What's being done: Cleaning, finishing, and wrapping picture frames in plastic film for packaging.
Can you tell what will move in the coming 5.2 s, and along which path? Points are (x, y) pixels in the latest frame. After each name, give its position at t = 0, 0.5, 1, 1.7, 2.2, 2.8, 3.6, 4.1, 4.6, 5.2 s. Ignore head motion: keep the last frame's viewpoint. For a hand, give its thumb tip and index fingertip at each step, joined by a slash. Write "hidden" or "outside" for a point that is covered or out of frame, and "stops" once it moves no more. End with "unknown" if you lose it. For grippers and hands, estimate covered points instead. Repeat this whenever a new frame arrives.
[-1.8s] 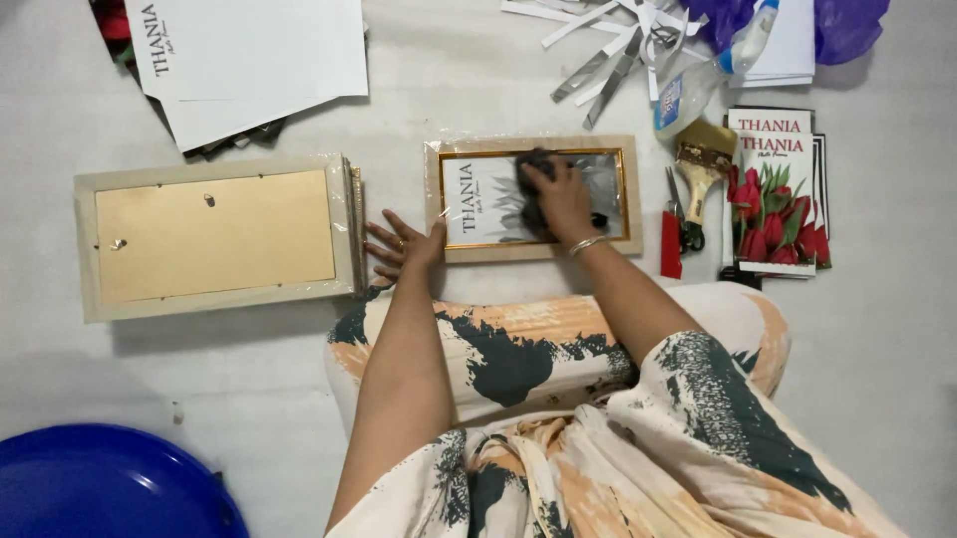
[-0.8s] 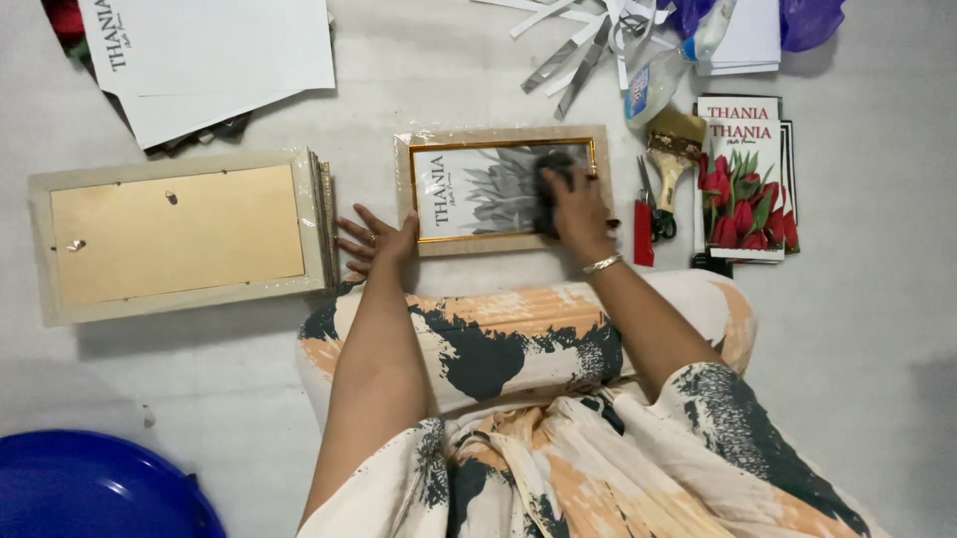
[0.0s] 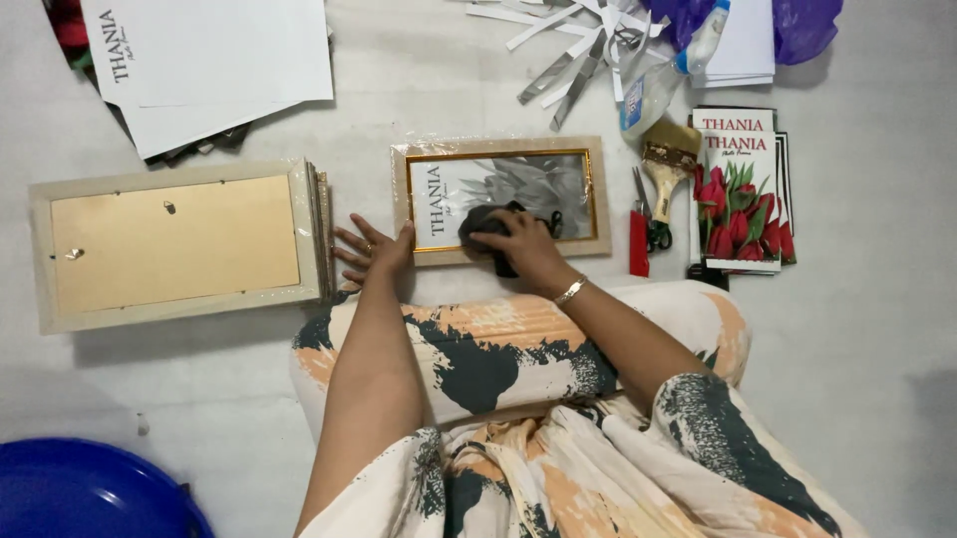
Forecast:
dark gray cleaning cloth with yellow lining: (498, 236) (569, 179) (561, 177) (532, 166) (460, 192) (444, 214) (444, 197) (483, 193) (464, 212) (543, 189)
left hand: (408, 221)/(351, 218) (410, 220)/(352, 218) (408, 219)/(351, 216) (409, 220)/(350, 217) (410, 219)/(353, 216) (387, 213)/(356, 219) (389, 214)/(355, 220) (412, 218)/(351, 217) stops
right hand: (503, 246)/(473, 238) (571, 188)/(551, 155) (570, 183)/(541, 157) (537, 174)/(513, 149) (456, 199)/(435, 191) (430, 224)/(416, 215) (429, 193)/(413, 177) (485, 199)/(462, 174) (471, 223)/(447, 193) (543, 196)/(535, 162)

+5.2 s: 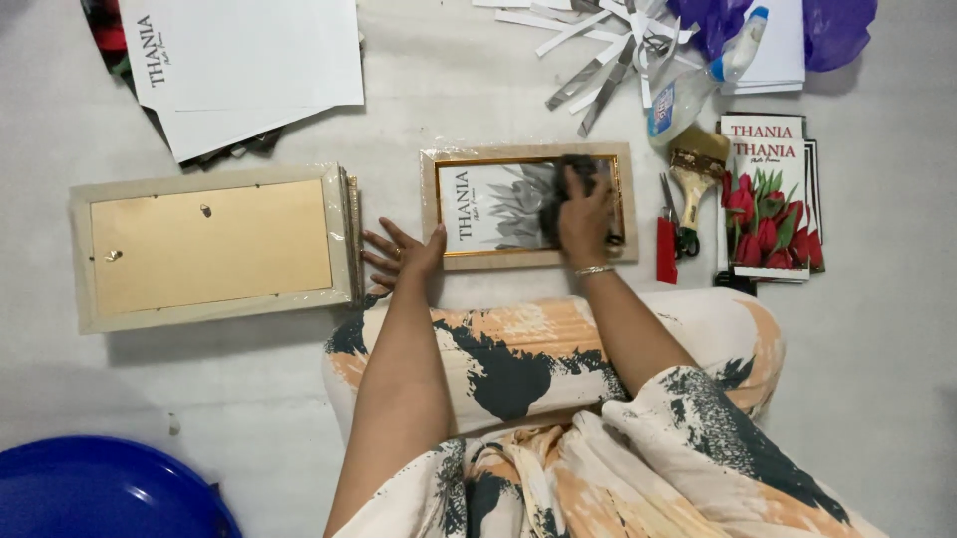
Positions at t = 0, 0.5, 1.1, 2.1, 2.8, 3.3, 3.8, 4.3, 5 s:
dark gray cleaning cloth with yellow lining: (574, 196) (522, 231) (584, 232) (447, 228) (530, 229) (581, 231) (487, 213) (581, 234) (574, 238)
left hand: (443, 223)/(380, 222) (424, 220)/(379, 223) (419, 223)/(376, 220) (449, 235)/(464, 214) (526, 255)/(550, 219) (579, 254)/(604, 217) (491, 222)/(507, 195) (596, 247)/(607, 230) (579, 250)/(605, 229)
right hand: (574, 203)/(568, 169) (529, 244)/(510, 220) (600, 237)/(614, 200) (625, 221)/(621, 213) (621, 221)/(623, 209) (626, 208)/(635, 192) (615, 216)/(623, 203) (622, 225)/(630, 202) (618, 227)/(608, 205)

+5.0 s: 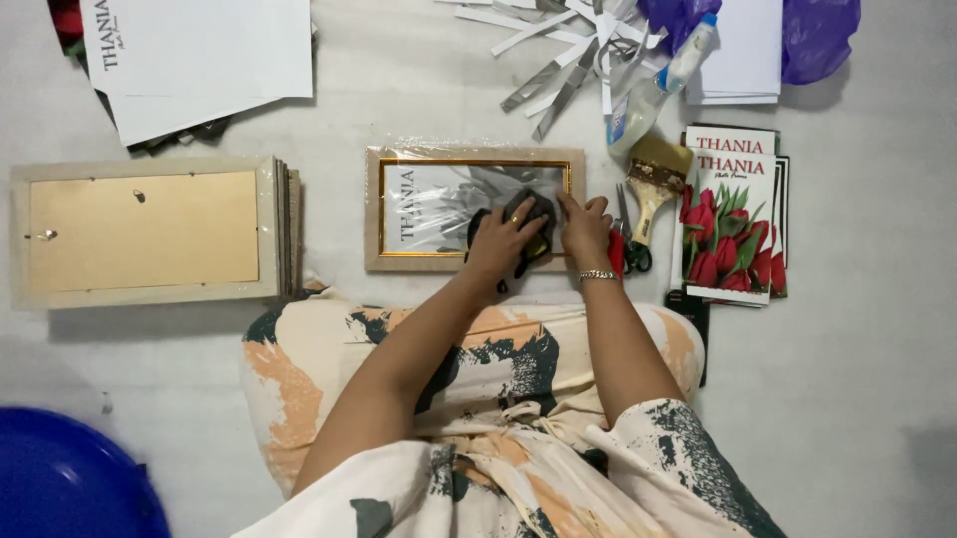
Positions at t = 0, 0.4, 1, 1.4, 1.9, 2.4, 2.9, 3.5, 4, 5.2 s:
dark gray cleaning cloth with yellow lining: (516, 229) (400, 187) (445, 215) (452, 245) (371, 209) (405, 182) (487, 203) (524, 209) (508, 196) (404, 198)
left hand: (522, 242)/(545, 220) (404, 183)/(421, 162) (448, 215)/(463, 192) (456, 250)/(474, 231) (378, 220)/(387, 190) (404, 189)/(424, 162) (494, 204)/(514, 181) (537, 216)/(552, 200) (518, 202)/(536, 180) (409, 196)/(419, 170)

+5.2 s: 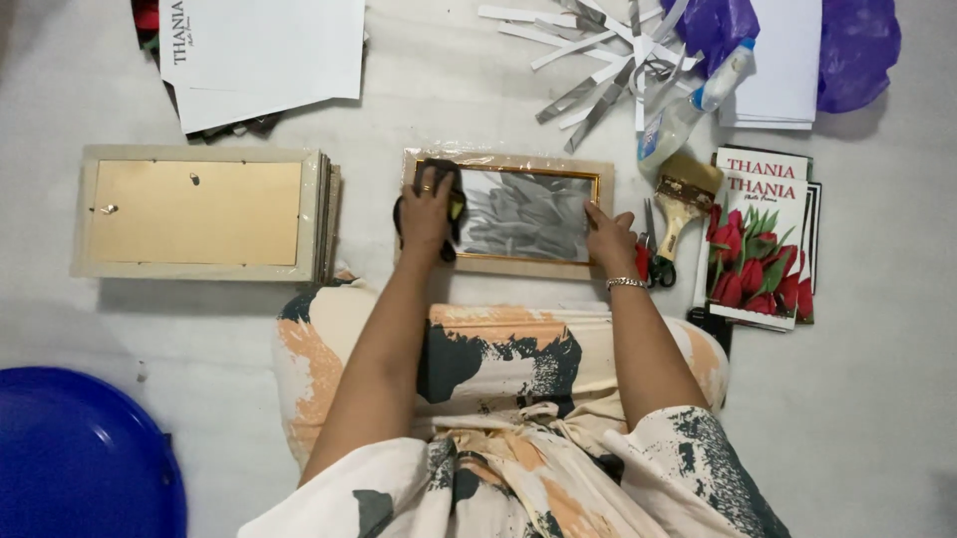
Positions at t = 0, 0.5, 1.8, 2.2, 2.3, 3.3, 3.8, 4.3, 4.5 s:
dark gray cleaning cloth with yellow lining: (434, 202) (548, 246) (437, 203) (548, 218) (512, 198) (403, 210) (574, 214) (442, 192) (567, 206)
left hand: (438, 200)/(451, 176) (556, 249)/(573, 230) (440, 207)/(451, 181) (556, 223)/(574, 202) (517, 199)/(534, 178) (401, 214)/(394, 185) (574, 228)/(594, 194) (441, 202)/(440, 164) (566, 217)/(591, 186)
right hand: (596, 226)/(588, 206) (597, 227)/(592, 205) (607, 234)/(590, 202) (614, 239)/(595, 208) (616, 236)/(593, 207) (610, 200)/(611, 199) (605, 203)/(607, 206) (604, 198)/(598, 203) (606, 197)/(600, 201)

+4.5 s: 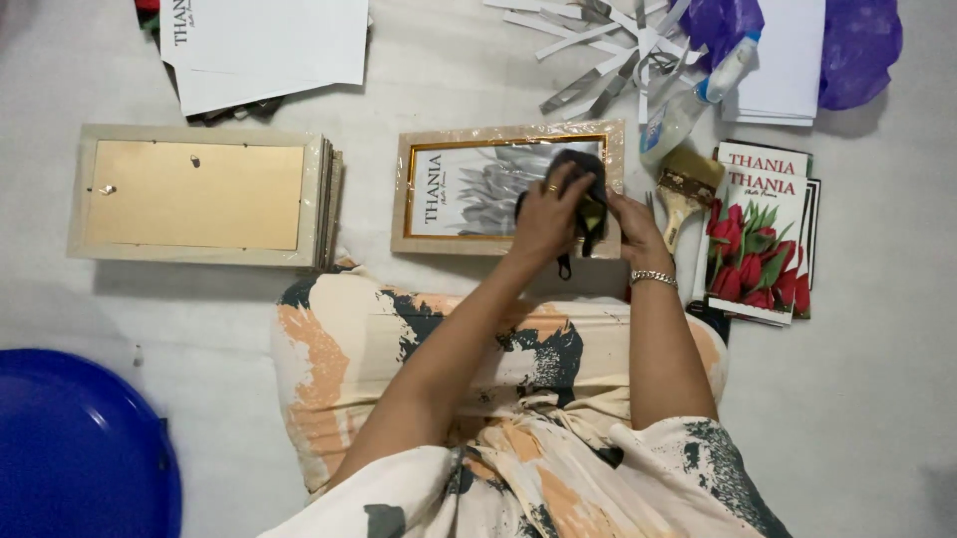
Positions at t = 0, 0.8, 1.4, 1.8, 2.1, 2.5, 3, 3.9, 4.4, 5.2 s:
plastic-wrapped picture frame with gold trim and gray tulip print: (508, 190) (509, 195) (511, 196) (519, 196) (509, 199) (499, 199) (487, 203) (493, 202) stops
dark gray cleaning cloth with yellow lining: (570, 196) (561, 218) (434, 194) (439, 197) (433, 202) (427, 202) (419, 194) (392, 229) (417, 152) (462, 209)
left hand: (569, 208)/(593, 176) (561, 227)/(585, 196) (418, 176)/(395, 138) (398, 195)/(398, 200) (397, 187)/(413, 194) (397, 188)/(408, 195) (399, 186)/(408, 198) (356, 193)/(412, 195) (412, 193)/(417, 194) (405, 189)/(416, 199)
right hand: (608, 189)/(601, 194) (610, 193)/(605, 196) (617, 194)/(613, 200) (629, 189)/(616, 200) (622, 188)/(615, 199) (593, 211)/(608, 211) (400, 208)/(417, 170) (413, 245)/(392, 207) (429, 161)/(413, 130) (481, 224)/(460, 192)

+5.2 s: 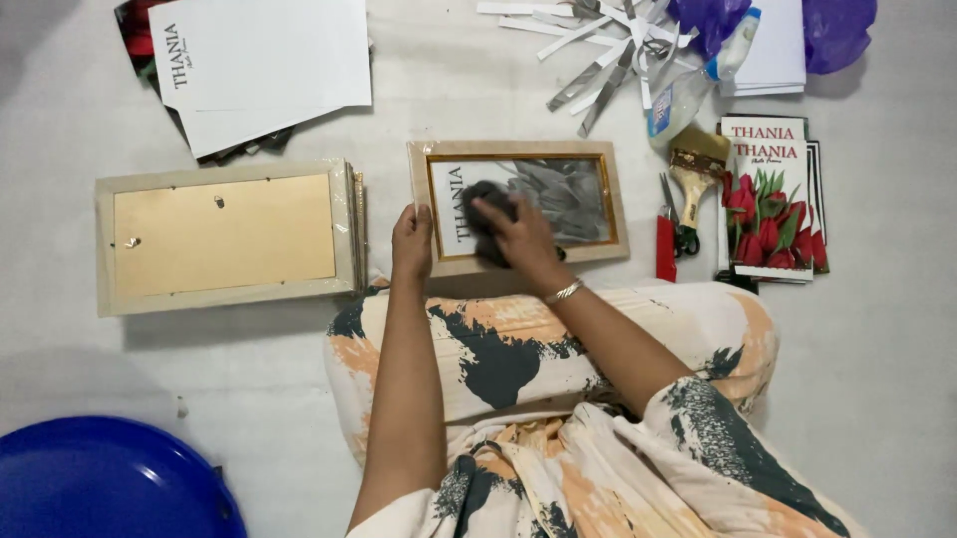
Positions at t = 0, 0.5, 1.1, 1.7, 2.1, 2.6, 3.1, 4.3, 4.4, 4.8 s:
plastic-wrapped picture frame with gold trim and gray tulip print: (520, 205) (518, 205) (517, 206) (517, 206) (519, 204) (546, 196) (547, 192) (476, 186) (420, 188) (239, 224)
dark gray cleaning cloth with yellow lining: (492, 218) (479, 233) (624, 211) (588, 202) (668, 196) (677, 200) stops
left hand: (424, 205)/(435, 213) (423, 204)/(434, 210) (423, 203)/(432, 211) (426, 203)/(434, 212) (425, 200)/(436, 210) (428, 205)/(439, 208) (421, 203)/(424, 192) (332, 208)/(334, 203) (264, 220)/(272, 210) (72, 299)/(64, 280)
right hand: (500, 230)/(479, 201) (482, 247)/(457, 215) (623, 210)/(630, 180) (592, 207)/(578, 178) (663, 194)/(676, 166) (642, 169)/(646, 176) (679, 161)/(648, 156) (601, 144)/(586, 156) (563, 145)/(541, 161) (395, 179)/(386, 182)

